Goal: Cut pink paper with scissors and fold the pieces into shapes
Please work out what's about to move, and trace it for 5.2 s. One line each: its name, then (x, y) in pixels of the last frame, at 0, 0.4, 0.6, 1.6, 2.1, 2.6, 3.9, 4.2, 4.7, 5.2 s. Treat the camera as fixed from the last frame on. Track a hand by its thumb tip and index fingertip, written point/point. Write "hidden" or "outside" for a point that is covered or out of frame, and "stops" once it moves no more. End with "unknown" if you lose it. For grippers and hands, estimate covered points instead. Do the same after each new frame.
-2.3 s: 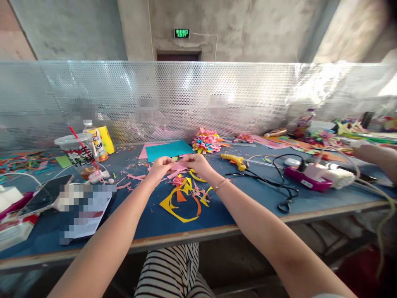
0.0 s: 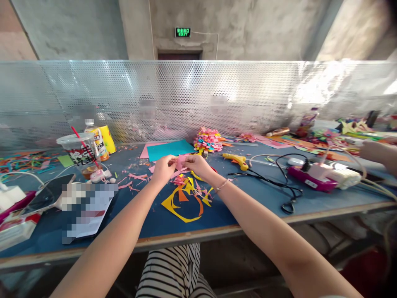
left hand: (176, 164)/(180, 160) (184, 166)/(184, 161) (181, 163)/(181, 160) (172, 161)/(174, 158) (179, 161)/(173, 156) (178, 162)/(173, 156) (179, 161)/(177, 159) stops
right hand: (181, 163)/(183, 168) (181, 163)/(186, 165) (183, 162)/(185, 163) (187, 160)/(183, 158) (182, 161)/(182, 159) (182, 162)/(181, 159) (182, 161)/(182, 162) stops

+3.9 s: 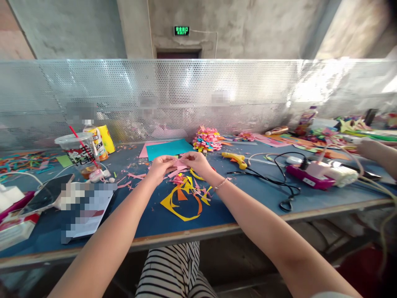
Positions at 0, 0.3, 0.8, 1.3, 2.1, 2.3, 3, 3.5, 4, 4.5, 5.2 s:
right hand: (181, 160)/(181, 161) (181, 160)/(181, 161) (180, 161)/(180, 161) (180, 161)/(180, 162) (182, 160)/(182, 163) (188, 155)/(188, 157) (182, 158)/(183, 162) (180, 160)/(179, 163) (180, 158)/(181, 163) (181, 160)/(184, 160) (184, 160)/(186, 159)

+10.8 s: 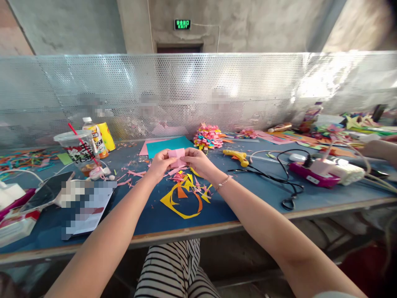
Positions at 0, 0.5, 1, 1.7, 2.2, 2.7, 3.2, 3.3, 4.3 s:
left hand: (179, 158)/(177, 155) (178, 158)/(176, 157) (173, 155)/(177, 156) (177, 154)/(171, 148) (175, 153)/(169, 150) (175, 154)/(169, 149) (178, 158)/(174, 151) stops

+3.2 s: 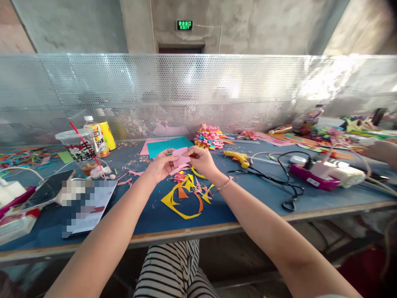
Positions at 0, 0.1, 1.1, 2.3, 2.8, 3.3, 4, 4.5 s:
left hand: (179, 158)/(175, 151) (179, 157)/(176, 151) (181, 157)/(177, 152) (179, 158)/(177, 151) (179, 156)/(176, 151) (178, 155)/(176, 150) (179, 156)/(177, 150) (187, 160)/(185, 155)

